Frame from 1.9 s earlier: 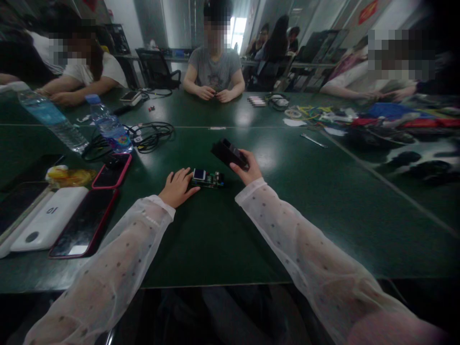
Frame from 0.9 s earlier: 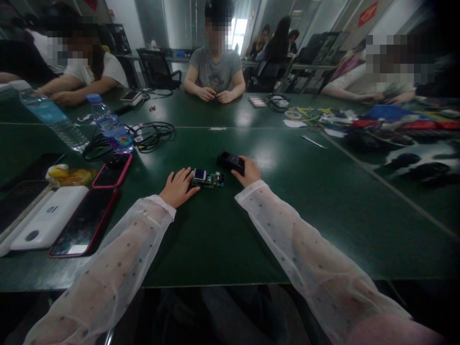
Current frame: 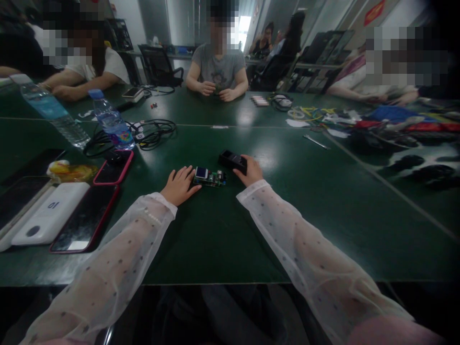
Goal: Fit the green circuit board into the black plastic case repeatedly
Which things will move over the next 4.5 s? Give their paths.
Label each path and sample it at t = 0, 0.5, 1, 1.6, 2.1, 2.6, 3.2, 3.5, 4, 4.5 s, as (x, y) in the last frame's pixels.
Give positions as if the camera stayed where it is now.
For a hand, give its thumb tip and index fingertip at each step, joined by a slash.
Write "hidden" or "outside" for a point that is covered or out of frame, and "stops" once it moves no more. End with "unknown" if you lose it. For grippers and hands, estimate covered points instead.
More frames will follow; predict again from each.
black plastic case: (233, 161) (233, 161) (233, 156) (209, 177) (210, 178) (210, 177) (212, 176) (230, 157) (234, 162) (233, 162)
right hand: (235, 170)/(240, 156) (235, 171)/(241, 156) (234, 166)/(241, 150) (216, 188)/(212, 168) (216, 188)/(213, 168) (216, 188)/(213, 168) (215, 186)/(216, 169) (229, 170)/(237, 154) (235, 171)/(240, 157) (235, 171)/(240, 157)

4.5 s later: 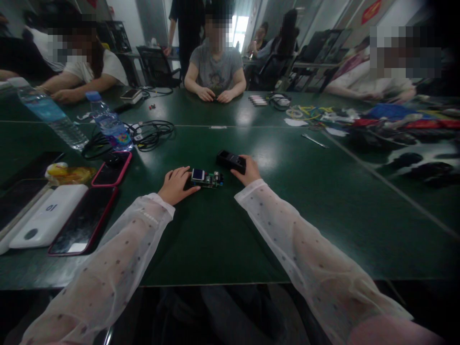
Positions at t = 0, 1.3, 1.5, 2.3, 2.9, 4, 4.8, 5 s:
black plastic case: (231, 162) (231, 162) (231, 162) (230, 162) (231, 162) (206, 173) stops
left hand: (199, 187)/(194, 175) (195, 183)/(194, 170) (195, 182)/(194, 167) (182, 161)/(190, 163) (179, 163)/(188, 164) (181, 164)/(190, 165) (186, 169)/(191, 165) (188, 172)/(192, 165)
right hand: (233, 171)/(238, 157) (233, 171)/(238, 157) (233, 171)/(238, 157) (232, 172)/(237, 158) (231, 171)/(237, 157) (211, 184)/(211, 165) stops

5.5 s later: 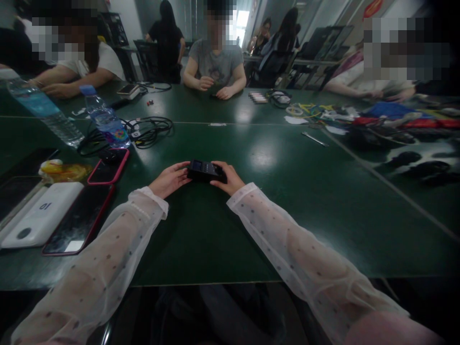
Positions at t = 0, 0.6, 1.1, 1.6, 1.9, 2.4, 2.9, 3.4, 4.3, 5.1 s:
black plastic case: (207, 172) (207, 172) (211, 167) (228, 158) (227, 161) stops
right hand: (213, 183)/(211, 164) (213, 183)/(211, 164) (213, 180)/(216, 162) (230, 169)/(235, 153) (228, 172)/(232, 157) stops

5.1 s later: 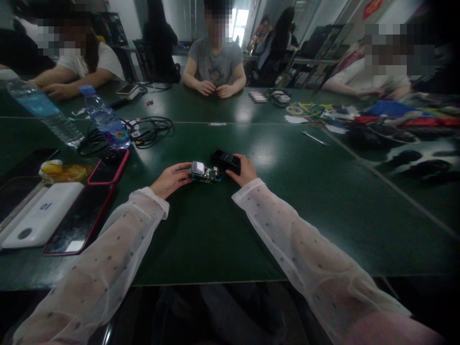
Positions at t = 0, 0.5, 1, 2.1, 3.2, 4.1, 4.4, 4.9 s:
black plastic case: (226, 161) (226, 161) (223, 157) (207, 174) (207, 174) (207, 174) (207, 173) (218, 164)
right hand: (228, 172)/(233, 156) (228, 170)/(234, 154) (225, 168)/(231, 155) (213, 186)/(211, 166) (213, 187)/(211, 165) (212, 187)/(212, 165) (212, 185)/(212, 165) (219, 173)/(222, 158)

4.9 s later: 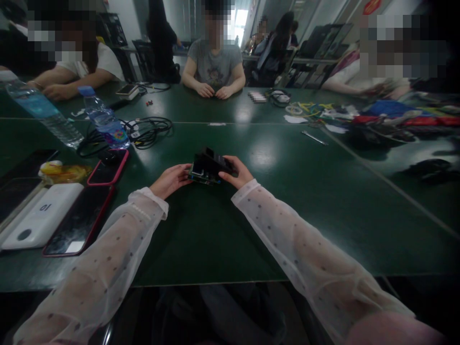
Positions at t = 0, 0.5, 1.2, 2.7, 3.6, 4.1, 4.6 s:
black plastic case: (217, 164) (230, 160) (229, 160) (225, 157) (206, 175) (209, 174) (205, 177)
left hand: (187, 167)/(191, 165) (186, 166)/(192, 165) (188, 167)/(193, 165) (197, 188)/(199, 171) (196, 189)/(196, 163) (193, 167)/(201, 168) (189, 163)/(198, 169)
right hand: (219, 174)/(221, 158) (230, 167)/(236, 155) (230, 168)/(234, 154) (226, 167)/(232, 152) (211, 187)/(211, 169) stops

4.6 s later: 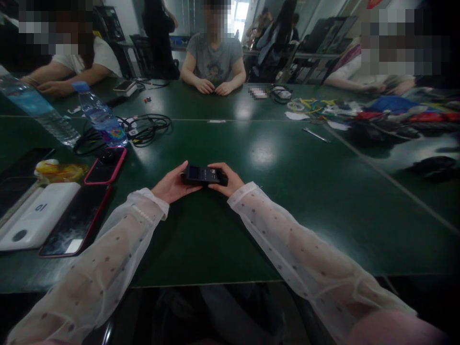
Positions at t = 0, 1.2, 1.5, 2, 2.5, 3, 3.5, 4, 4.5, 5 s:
black plastic case: (205, 175) (207, 172) (211, 169) (229, 154) (225, 161) (224, 161) (226, 158) (207, 172) (204, 176) (204, 178)
left hand: (188, 162)/(197, 167) (189, 167)/(199, 168) (189, 167)/(199, 168) (190, 171)/(199, 170) (191, 173)/(200, 170) (187, 167)/(196, 168) (186, 166)/(196, 168) stops
right hand: (210, 187)/(209, 168) (211, 183)/(213, 166) (213, 181)/(217, 163) (229, 165)/(238, 150) (226, 171)/(231, 157) (226, 172)/(229, 155) (226, 167)/(232, 155) (209, 185)/(213, 167) (208, 189)/(210, 169) (209, 189)/(209, 170)

